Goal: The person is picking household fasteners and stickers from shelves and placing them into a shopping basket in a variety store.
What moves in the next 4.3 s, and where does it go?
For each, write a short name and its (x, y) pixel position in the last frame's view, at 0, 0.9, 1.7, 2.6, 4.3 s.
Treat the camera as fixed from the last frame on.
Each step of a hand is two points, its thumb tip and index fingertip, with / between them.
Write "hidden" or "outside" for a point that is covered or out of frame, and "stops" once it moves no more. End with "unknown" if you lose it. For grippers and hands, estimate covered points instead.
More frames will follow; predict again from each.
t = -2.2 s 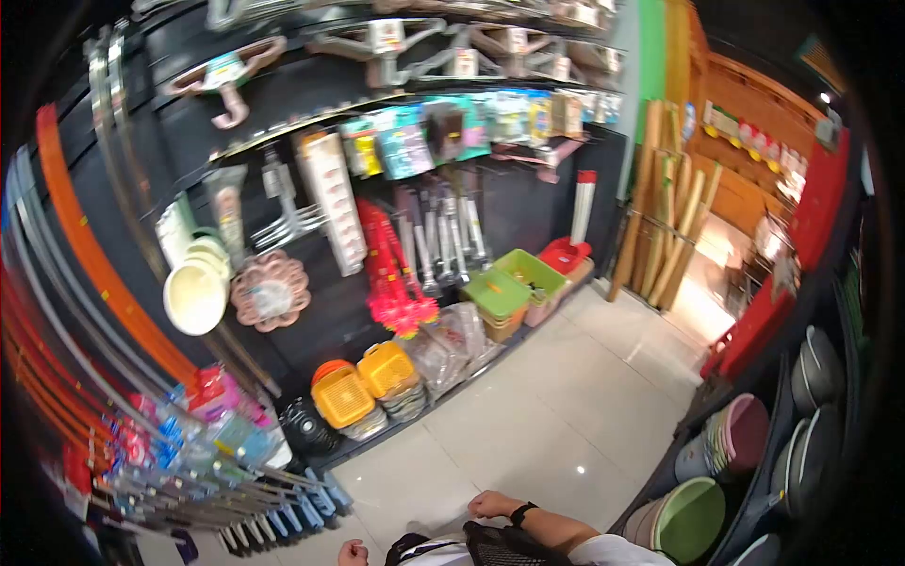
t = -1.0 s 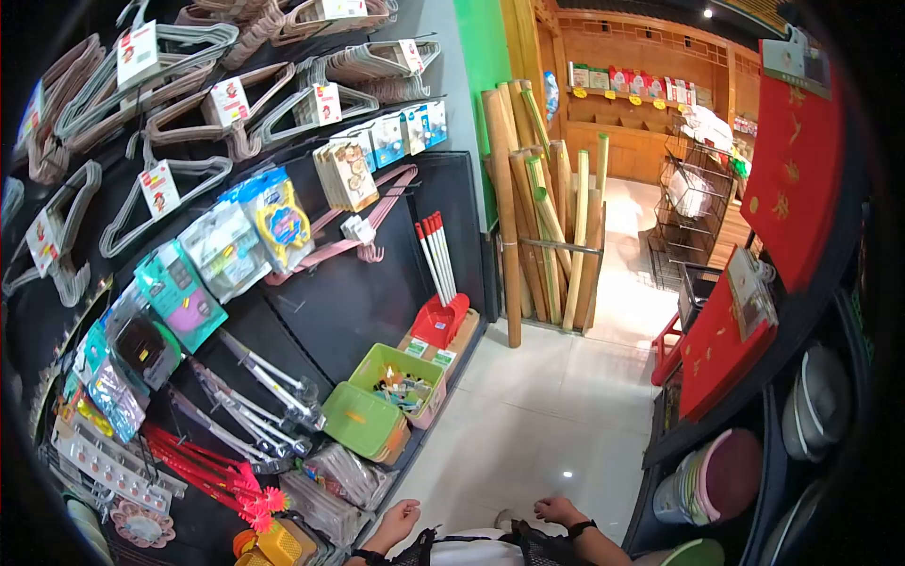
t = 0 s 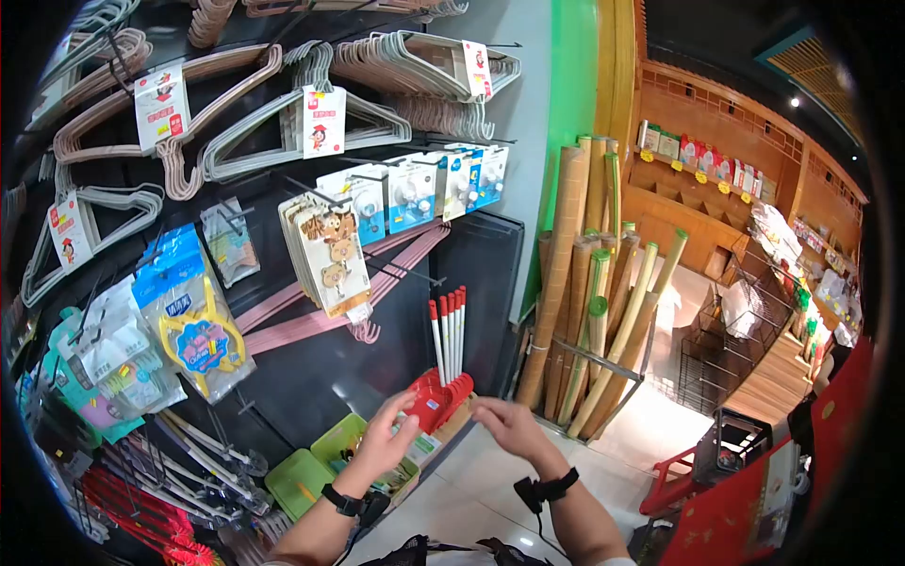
blue and white pack of round hooks: (358, 204) (352, 200) (364, 199) (418, 207) hidden
left hand: (417, 421)/(412, 396) (386, 206)/(346, 202) (394, 209)/(354, 204) (435, 241)/(396, 225) unknown
right hand: (481, 412)/(478, 407) (389, 208)/(394, 192) (402, 207)/(398, 201) (456, 204)/(446, 199) outside

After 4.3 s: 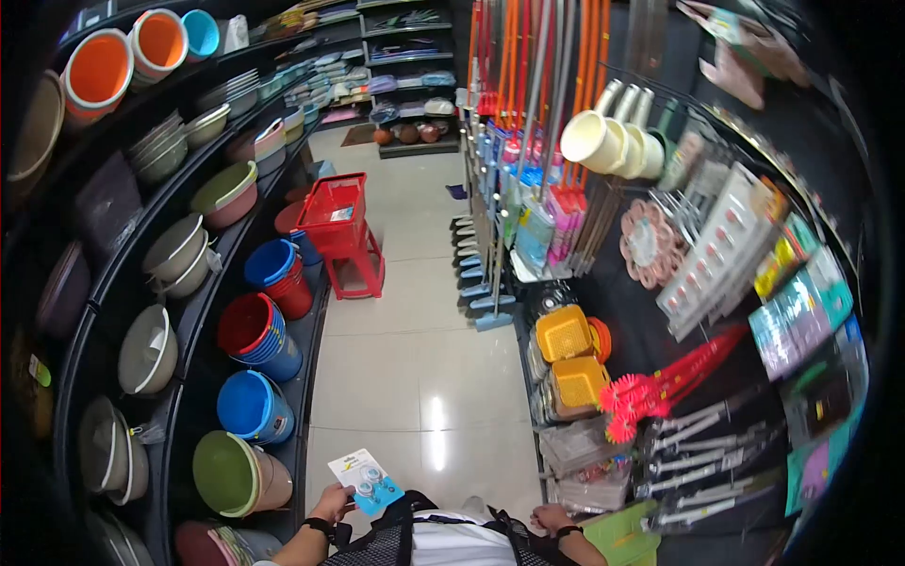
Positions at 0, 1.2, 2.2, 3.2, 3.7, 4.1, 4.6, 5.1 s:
blue and white pack of round hooks: (366, 481) (344, 185) (324, 163) (331, 150) hidden hidden hidden hidden
left hand: (355, 491)/(357, 489) (337, 206)/(342, 208) (327, 180)/(328, 178) (333, 164)/(334, 164) (384, 201)/(385, 205) (420, 250)/(426, 252) (503, 353)/(505, 361) (522, 461)/(522, 466)
right hand: (533, 511)/(529, 515) (364, 192)/(364, 198) (391, 190)/(394, 197) (378, 199)/(378, 206) (395, 271)/(394, 278) (394, 334)/(388, 334) (378, 420)/(377, 414) (399, 539)/(399, 531)

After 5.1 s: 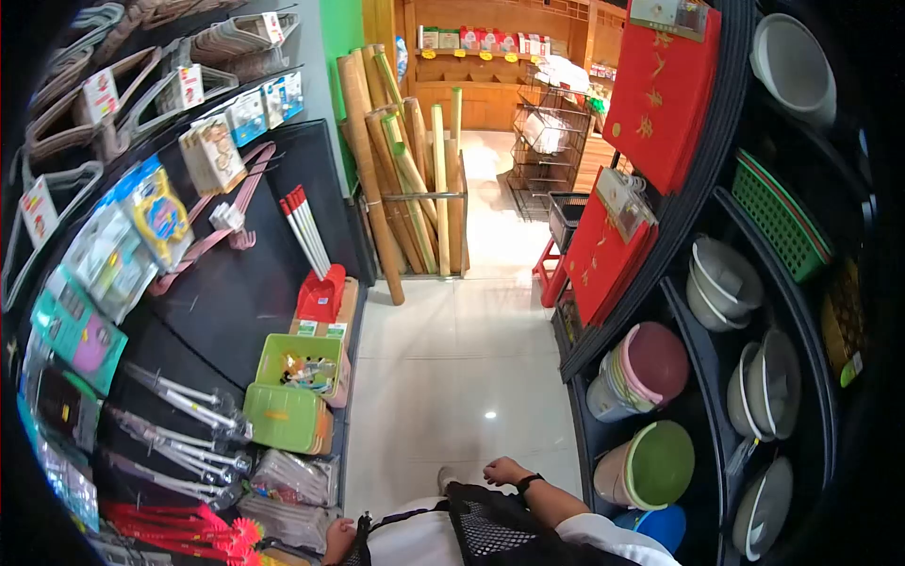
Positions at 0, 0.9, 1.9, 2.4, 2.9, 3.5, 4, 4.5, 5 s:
blue and white pack of round hooks: (247, 116) (247, 116) (247, 116) (218, 102) (240, 88) (257, 74) (307, 218) (404, 393) (479, 516)
left hand: (350, 529)/(350, 523) (302, 356)/(303, 350) (295, 244)/(293, 243) (309, 258)/(307, 258) (309, 253)/(308, 254) (313, 226)/(311, 228) (320, 244)/(317, 247) (423, 395)/(415, 395) (494, 510)/(489, 509)
right hand: (480, 469)/(479, 474) (343, 266)/(343, 271) (232, 111)/(233, 107) (215, 113)/(215, 109) (235, 98)/(237, 94) (255, 83)/(256, 80) (309, 215)/(297, 211) (389, 370)/(374, 381) (360, 435)/(362, 433)

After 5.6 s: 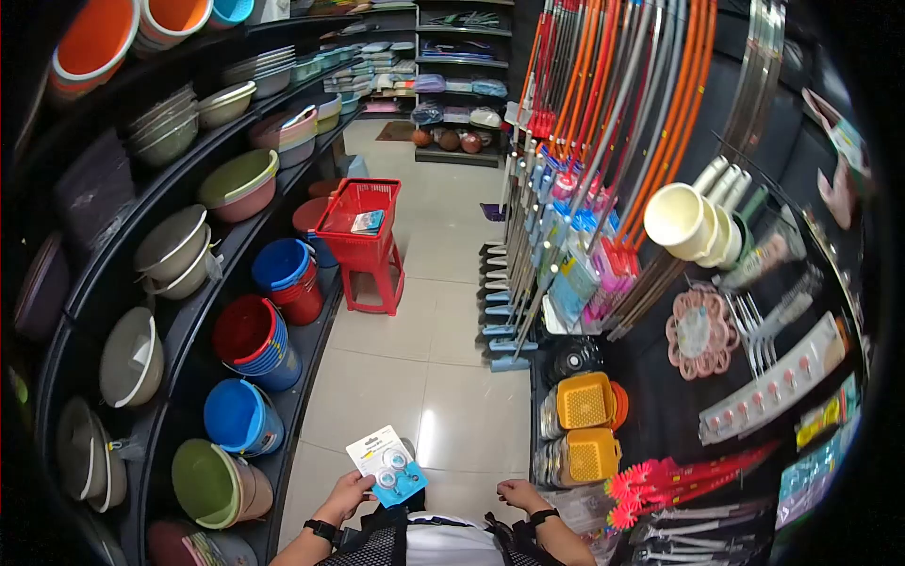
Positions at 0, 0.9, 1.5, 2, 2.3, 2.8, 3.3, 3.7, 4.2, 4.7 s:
blue and white pack of round hooks: (387, 467) (350, 251) (351, 201) (358, 208) (360, 215) stops
left hand: (373, 479)/(378, 476) (342, 234)/(346, 235) (346, 181)/(347, 182) (352, 189)/(353, 191) (356, 195)/(359, 199) (361, 177)/(361, 181) (413, 192)/(415, 195) (463, 265)/(463, 268) (514, 372)/(512, 376) (518, 505)/(517, 510)
right hand: (499, 487)/(497, 488) (467, 331)/(467, 339) (462, 239)/(461, 245) (433, 219)/(433, 228) (413, 196)/(414, 203) (416, 225)/(414, 234) (437, 297)/(435, 301) (424, 372)/(418, 370) (389, 443)/(387, 438) (369, 525)/(370, 518)

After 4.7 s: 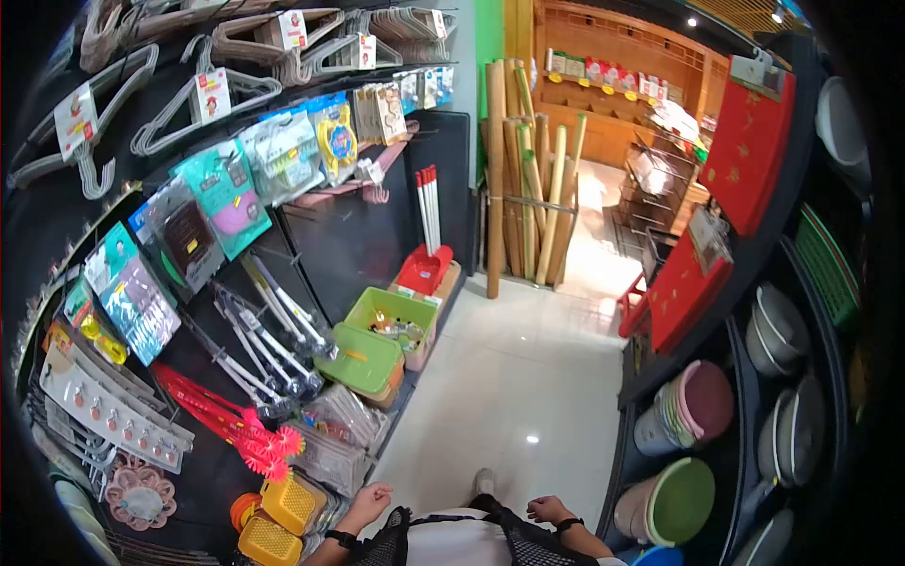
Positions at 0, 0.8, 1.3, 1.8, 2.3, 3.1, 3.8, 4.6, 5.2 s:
pack of cartoon animal hooks: (390, 113) (390, 113) (390, 113) (390, 113) (392, 105) (453, 220) (531, 435) outside hidden
left hand: (389, 501)/(391, 494) (445, 313)/(445, 311) (424, 208)/(423, 207) (402, 125)/(389, 119) (408, 103)/(401, 99) (471, 219)/(467, 221) (554, 420)/(550, 419) outside unknown
right hand: (531, 505)/(528, 510) (515, 328)/(514, 334) (471, 221)/(469, 227) (429, 104)/(425, 101) (419, 94)/(413, 94) (471, 203)/(465, 206) (489, 354)/(490, 355) (397, 529)/(400, 525) outside

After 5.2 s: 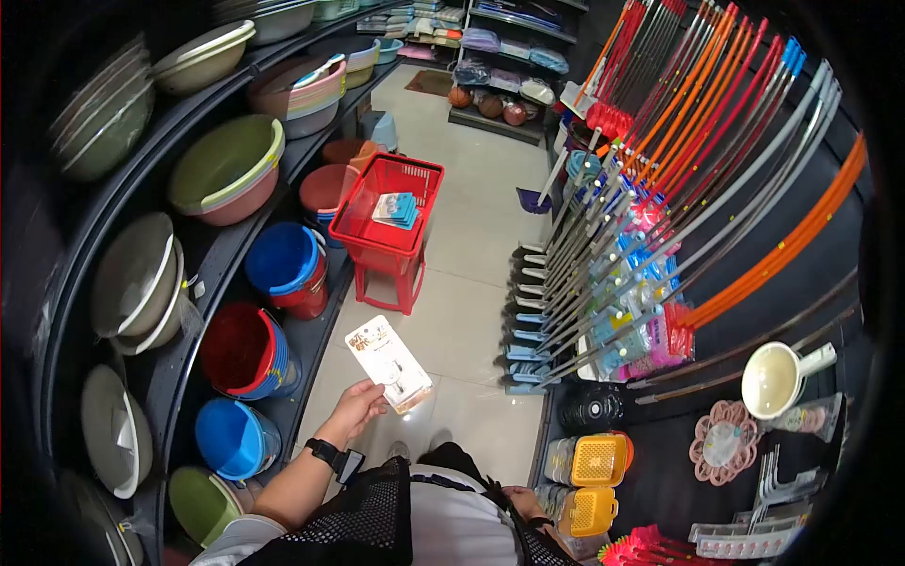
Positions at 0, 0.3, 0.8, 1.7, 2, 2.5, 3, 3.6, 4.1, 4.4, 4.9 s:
pack of cartoon animal hooks: (389, 364) (405, 297) (408, 215) (372, 206) (374, 209) (374, 209) hidden hidden hidden hidden hidden
left hand: (382, 388)/(389, 385) (396, 319)/(402, 319) (404, 235)/(405, 234) (382, 223)/(384, 223) (382, 224)/(383, 226) (416, 204)/(416, 206) (513, 353)/(508, 352) (550, 478)/(550, 480) outside outside outside
right hand: (504, 488)/(500, 489) (493, 369)/(487, 374) (435, 229)/(431, 234) (478, 275)/(477, 284) (466, 277)/(465, 284) (475, 336)/(471, 337) (471, 456)/(462, 455) (455, 542)/(451, 534) outside outside outside

